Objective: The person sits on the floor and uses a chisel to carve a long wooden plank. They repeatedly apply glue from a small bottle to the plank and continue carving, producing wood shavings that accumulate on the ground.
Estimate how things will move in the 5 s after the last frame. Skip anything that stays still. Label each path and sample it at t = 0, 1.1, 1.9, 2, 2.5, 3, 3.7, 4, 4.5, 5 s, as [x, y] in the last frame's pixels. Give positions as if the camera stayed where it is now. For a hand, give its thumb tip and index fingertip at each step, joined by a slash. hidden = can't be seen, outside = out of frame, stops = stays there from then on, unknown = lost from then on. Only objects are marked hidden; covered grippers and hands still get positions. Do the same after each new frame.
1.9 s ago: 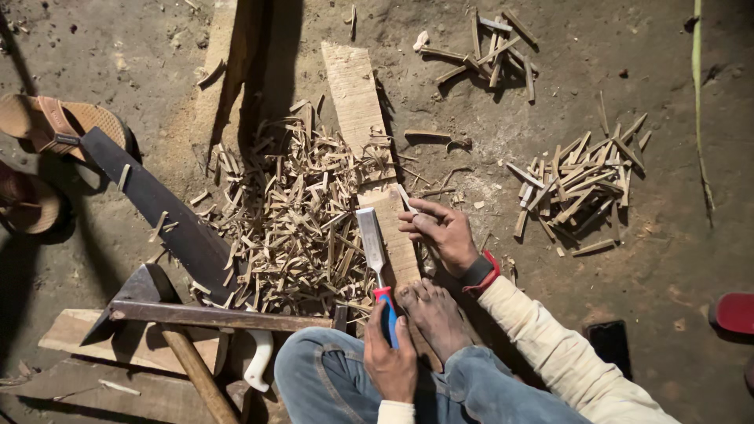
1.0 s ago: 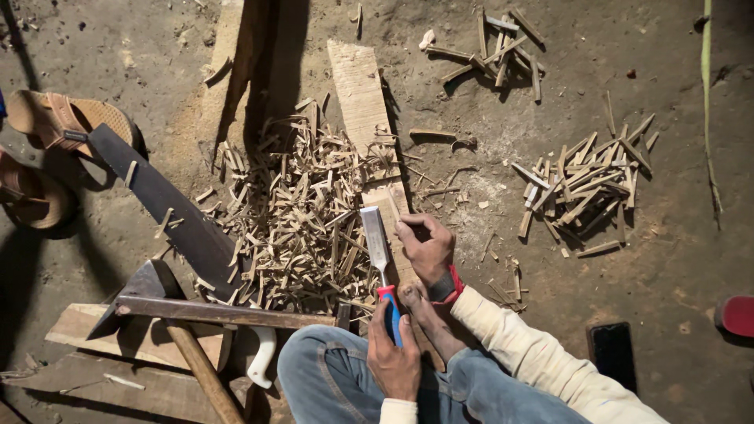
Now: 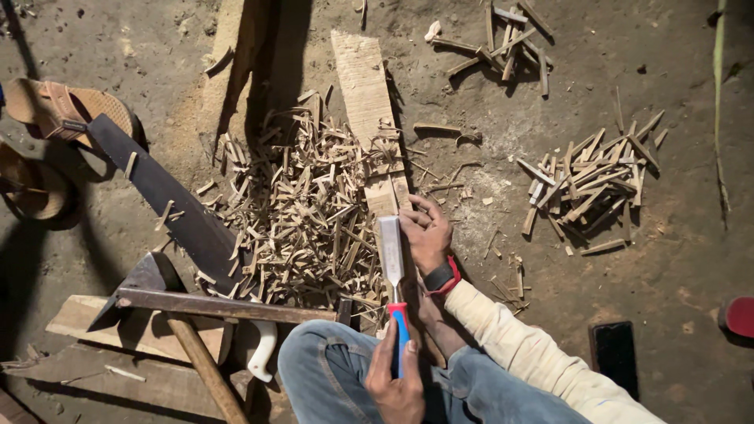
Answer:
chisel with red and blue handle: [396, 294] [396, 245] [394, 276] [393, 270] [396, 252] [392, 239] [370, 267] [395, 252] [370, 265] [390, 267]
small pale wooden peg: [395, 196] [394, 191] [393, 194] [393, 191] [392, 189] [390, 180] [390, 190] [390, 188] [400, 194] [397, 201]
left hand: [408, 343]/[390, 319] [406, 278]/[390, 260] [399, 321]/[389, 300] [400, 317]/[392, 298] [403, 286]/[393, 269] [400, 270]/[390, 252] [383, 314]/[371, 291] [401, 289]/[390, 269] [376, 310]/[363, 286] [396, 311]/[385, 288]
right hand: [400, 216]/[409, 196] [396, 214]/[412, 192] [395, 217]/[408, 196] [396, 217]/[409, 195] [395, 212]/[408, 189] [394, 202]/[407, 180] [394, 210]/[396, 195] [399, 212]/[413, 185] [404, 208]/[404, 195] [401, 214]/[400, 206]

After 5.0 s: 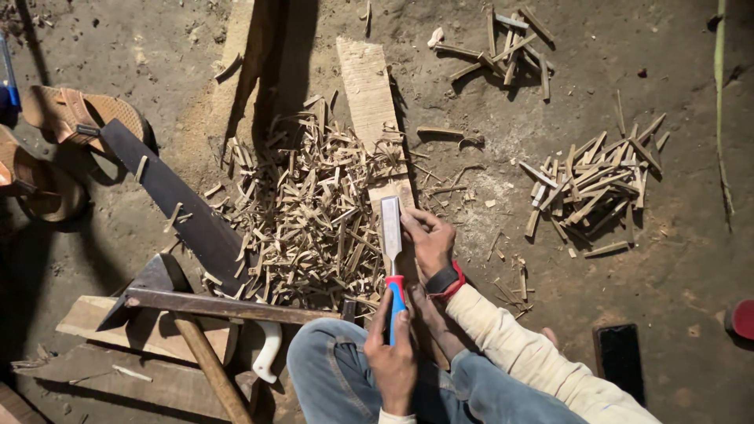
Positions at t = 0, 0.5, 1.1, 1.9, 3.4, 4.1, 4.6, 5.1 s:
chisel with red and blue handle: [394, 270] [398, 269] [399, 261] [379, 268] [393, 261] [380, 246] [385, 278] [386, 279]
small pale wooden peg: [401, 205] [402, 206] [400, 205] [396, 204] [399, 195] [406, 203] [442, 194] [611, 236]
left hand: [400, 313]/[389, 290] [404, 310]/[394, 289] [404, 300]/[395, 281] [387, 311]/[374, 290] [401, 298]/[389, 280] [383, 287]/[375, 268] [405, 316]/[378, 296] [410, 316]/[377, 294]
right hand: [405, 217]/[404, 209] [400, 215]/[400, 208] [398, 216]/[398, 207] [400, 204]/[396, 195] [399, 209]/[413, 186] [395, 214]/[410, 189] [442, 219]/[451, 202] [490, 199]/[494, 187]

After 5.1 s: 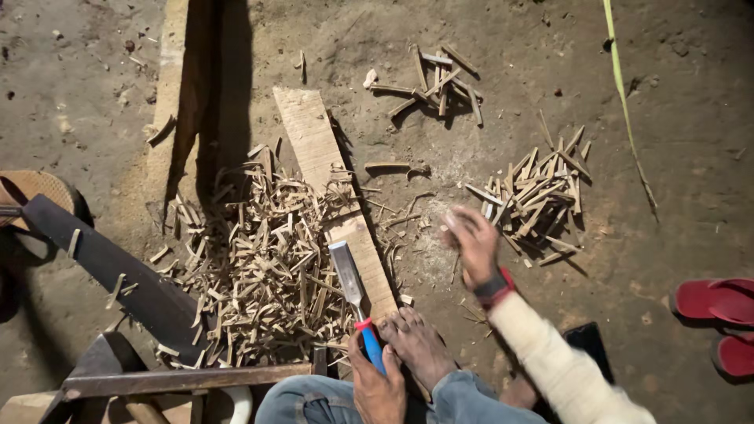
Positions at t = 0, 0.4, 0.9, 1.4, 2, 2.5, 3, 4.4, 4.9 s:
chisel with red and blue handle: [359, 313] [361, 313] [351, 308] [269, 322] [285, 268] [291, 259] [285, 257] [349, 274] [357, 266]
flat bamboo strip: [388, 166] [393, 167] [382, 232] [371, 251] [357, 256] [358, 255] [353, 258] hidden hidden
left hand: [388, 347]/[352, 331] [388, 348]/[354, 331] [394, 384]/[369, 362] [297, 311]/[257, 290] [322, 241]/[292, 234] [331, 233]/[301, 226] [322, 235]/[295, 222] [388, 260]/[356, 246] [371, 293]/[370, 250]
right hand: [448, 219]/[449, 207] [392, 161]/[389, 157] [392, 232]/[382, 220] [378, 246]/[369, 233] [369, 258]/[366, 244] [371, 267]/[363, 249] [375, 268]/[365, 250] [379, 270]/[375, 263] [368, 268]/[368, 250]

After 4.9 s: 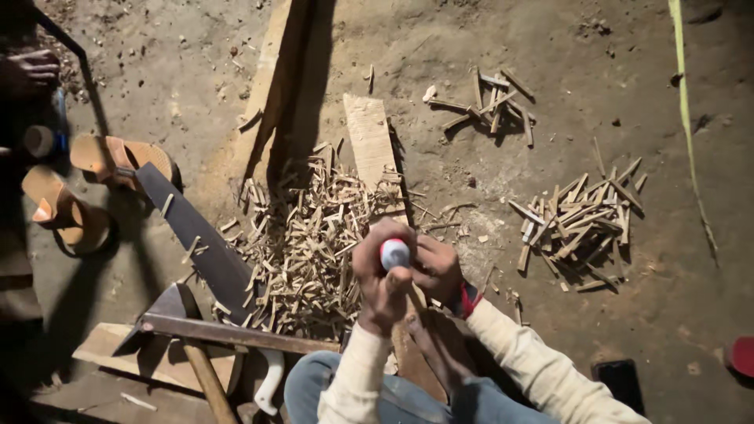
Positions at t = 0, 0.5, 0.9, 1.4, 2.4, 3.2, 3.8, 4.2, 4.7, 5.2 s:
chisel with red and blue handle: [395, 252] [355, 264] [320, 259] [337, 234] [385, 234] [368, 332] [364, 341] [382, 319] [398, 315] [399, 312]
flat bamboo strip: hidden [387, 248] [390, 248] [387, 254] hidden [381, 234] [398, 230] [401, 236] [397, 234] [394, 232]
left hand: [404, 276]/[408, 242] [349, 265]/[367, 254] [285, 262]/[312, 237] [334, 248]/[345, 212] [405, 243]/[400, 216] [349, 381]/[351, 352] [383, 393]/[359, 367] [401, 370]/[373, 338] [405, 364]/[393, 335] [407, 352]/[394, 329]
right hand: [403, 267]/[405, 250] [401, 257]/[398, 243] [395, 255]/[394, 241] [404, 263]/[398, 248] [402, 267]/[399, 245] [390, 248]/[396, 227] [406, 248]/[405, 241] [406, 254]/[407, 237] [400, 255]/[406, 239] [401, 258]/[409, 243]

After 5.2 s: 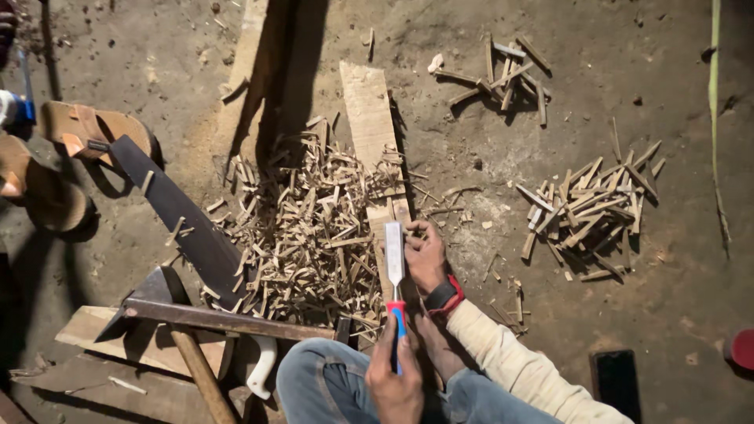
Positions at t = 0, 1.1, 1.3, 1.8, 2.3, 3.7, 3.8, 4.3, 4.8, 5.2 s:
chisel with red and blue handle: [396, 297] [393, 297] [391, 283] [352, 280] [376, 302] [395, 293] [395, 291] [396, 295] [390, 261] [385, 297]
flat bamboo strip: [392, 213] [389, 214] [387, 214] [394, 216] [400, 216] [394, 212] [393, 211] [393, 215] [397, 222] [401, 227]
left hand: [403, 338]/[391, 314] [399, 341]/[387, 317] [398, 321]/[386, 299] [365, 327]/[346, 301] [389, 348]/[372, 323] [402, 328]/[389, 305] [404, 331]/[390, 308] [404, 337]/[390, 314] [397, 292]/[386, 275] [392, 339]/[380, 315]
right hand: [398, 240]/[407, 225] [394, 243]/[402, 230] [394, 240]/[402, 226] [401, 238]/[400, 221] [410, 234]/[409, 219] [401, 239]/[418, 211] [401, 241]/[420, 213] [398, 243]/[416, 213] [400, 226]/[408, 206] [411, 230]/[404, 230]

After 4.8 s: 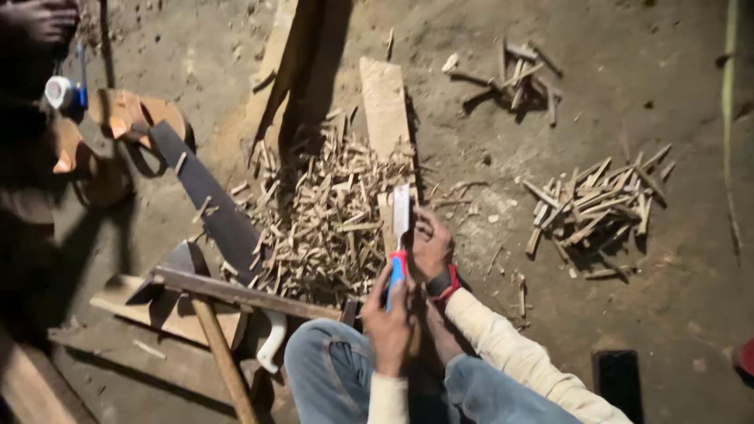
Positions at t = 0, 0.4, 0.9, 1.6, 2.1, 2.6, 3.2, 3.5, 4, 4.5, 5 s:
chisel with red and blue handle: [398, 250] [391, 285] [397, 282] [399, 275] [397, 251] [382, 289] [386, 289] stops
flat bamboo strip: [408, 207] [409, 215] [405, 215] [404, 204] [403, 195] [410, 217] [537, 183] [542, 199] stops
thin brown bamboo stick: [523, 74] [523, 74] [523, 74] [523, 74] [523, 74] [523, 74] [523, 74] [523, 74] [518, 89] [473, 161] [428, 208]
short greyish bamboo stick: hidden hidden hidden hidden hidden hidden [518, 98] [518, 98] [518, 109] [503, 119] [504, 121]
left hand: [404, 280]/[394, 264] [397, 325]/[387, 302] [397, 319]/[387, 296] [400, 307]/[390, 288] [401, 289]/[391, 269] [386, 327]/[375, 306] [399, 328]/[380, 307] [401, 327]/[379, 308] [405, 328]/[382, 307] [399, 342]/[375, 313] [405, 338]/[384, 313]
right hand: [411, 220]/[419, 200] [421, 225]/[415, 225] [414, 229]/[403, 236] [413, 229]/[397, 231] [408, 226]/[395, 228] [413, 229]/[401, 237] [528, 192]/[514, 196] [548, 94]/[560, 74] [529, 83]/[526, 80] [479, 170]/[487, 133] [435, 218]/[437, 187]

